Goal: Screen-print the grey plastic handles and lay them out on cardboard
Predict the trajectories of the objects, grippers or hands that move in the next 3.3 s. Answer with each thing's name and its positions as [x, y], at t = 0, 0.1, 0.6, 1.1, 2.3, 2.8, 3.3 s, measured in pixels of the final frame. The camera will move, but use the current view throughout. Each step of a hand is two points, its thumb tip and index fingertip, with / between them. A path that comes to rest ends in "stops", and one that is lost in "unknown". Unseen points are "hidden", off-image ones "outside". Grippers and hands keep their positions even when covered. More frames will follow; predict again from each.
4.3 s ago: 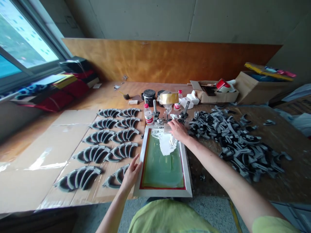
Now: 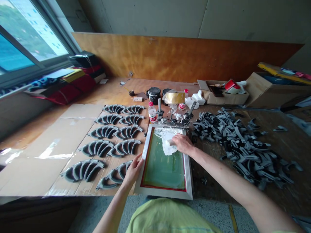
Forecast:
screen-printing frame with green mesh: [165, 161] [165, 162] [165, 162] [168, 147] [181, 117] stops
small squeegee: [172, 141] [174, 147] [173, 150] [174, 119] hidden hidden hidden
left hand: [143, 159]/[142, 154] [144, 159]/[142, 154] [143, 159]/[142, 155] [129, 136]/[138, 136] [98, 190]/[107, 192] [98, 192]/[104, 196] [98, 192]/[106, 197]
right hand: [177, 142]/[174, 144] [181, 147]/[176, 149] [175, 149]/[172, 150] [192, 124]/[191, 122] [200, 166]/[198, 165] [158, 200]/[155, 203] [114, 188]/[112, 181]

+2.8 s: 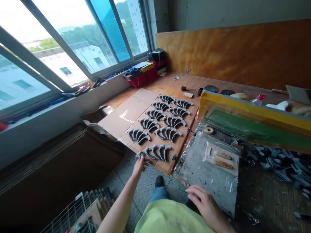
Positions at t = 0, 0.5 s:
right hand: [190, 195]/[185, 195] [153, 160]/[153, 153]

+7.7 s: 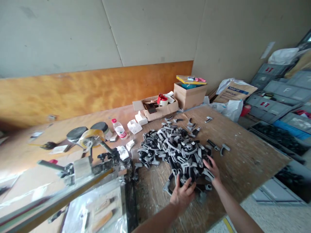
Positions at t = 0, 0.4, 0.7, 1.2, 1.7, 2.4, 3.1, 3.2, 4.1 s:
screen-printing frame with green mesh: [58, 201] [58, 201] [58, 201] [58, 201] [58, 201] outside outside outside outside
small squeegee: [83, 168] [83, 168] [83, 168] [83, 168] [83, 168] [83, 168] [91, 193] [83, 216] [79, 193]
grey plastic handle: hidden hidden [185, 168] [134, 200] [88, 223] hidden hidden hidden hidden
pile of grey plastic handles: [177, 152] [170, 153] [171, 157] [163, 162] stops
left hand: [192, 198]/[195, 194] [164, 192]/[164, 192] [158, 203]/[162, 197] outside outside outside outside outside outside

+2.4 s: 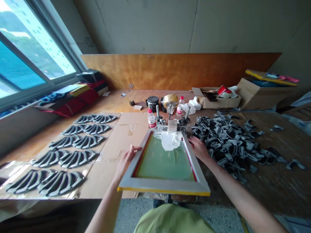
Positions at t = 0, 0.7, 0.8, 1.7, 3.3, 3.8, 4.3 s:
screen-printing frame with green mesh: [165, 161] [166, 165] [165, 164] [166, 165] [164, 120] [165, 164] [166, 165]
small squeegee: [173, 126] [173, 137] [170, 145] [170, 133] hidden [171, 128] [171, 145]
left hand: [134, 147]/[141, 147] [145, 161]/[145, 157] [145, 161]/[145, 157] [143, 159]/[142, 154] [131, 128]/[137, 132] [139, 153]/[143, 152] [145, 162]/[144, 158]

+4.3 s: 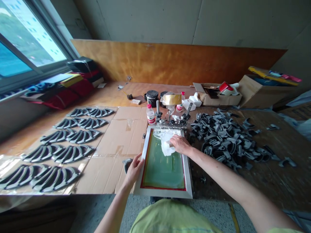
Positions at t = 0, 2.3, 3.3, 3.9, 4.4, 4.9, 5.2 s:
screen-printing frame with green mesh: [164, 161] [161, 116] [164, 160] [165, 161] [164, 161] [168, 127] [165, 118]
small squeegee: [171, 142] hidden [172, 129] [176, 146] [172, 137] [172, 117] [172, 117]
grey plastic handle: hidden [208, 147] hidden hidden hidden [174, 147] [175, 145]
left hand: [143, 159]/[143, 155] [124, 165]/[121, 176] [144, 162]/[142, 156] [143, 162]/[143, 158] [142, 162]/[142, 157] [129, 120]/[137, 125] [153, 143]/[157, 146]
right hand: [175, 143]/[172, 145] [211, 150]/[206, 146] [176, 132]/[174, 125] [180, 148]/[176, 151] [172, 141]/[165, 134] [187, 135]/[186, 133] [174, 151]/[172, 150]

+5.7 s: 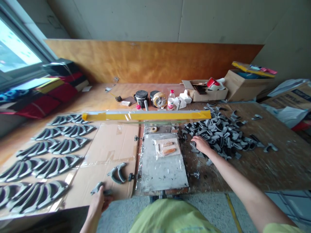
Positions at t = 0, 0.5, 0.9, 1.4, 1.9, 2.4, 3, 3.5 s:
screen-printing frame with green mesh: [150, 118] [150, 118] [154, 117] [156, 119] [157, 162] [158, 161] [157, 162] [157, 144]
small squeegee: [160, 116] [160, 116] [160, 116] [160, 116] [160, 116] [162, 138] [164, 151] [161, 119]
grey plastic handle: [100, 190] [103, 183] [103, 183] [103, 183] [103, 183] [103, 183] [103, 183] hidden
grey plastic handle: [194, 145] [167, 144] [163, 148] [163, 148] hidden hidden hidden hidden
left hand: [105, 183]/[109, 192] [119, 145]/[119, 152] [116, 118]/[119, 125] [116, 121]/[121, 127] [126, 157]/[131, 155] [135, 164]/[133, 159] [135, 164]/[134, 160] [115, 140]/[127, 138]
right hand: [198, 142]/[191, 141] [168, 146]/[164, 140] [163, 154]/[160, 152] [165, 151]/[159, 149] [180, 133]/[176, 128] [166, 139]/[164, 141] [167, 149]/[163, 152] [176, 120]/[176, 114]

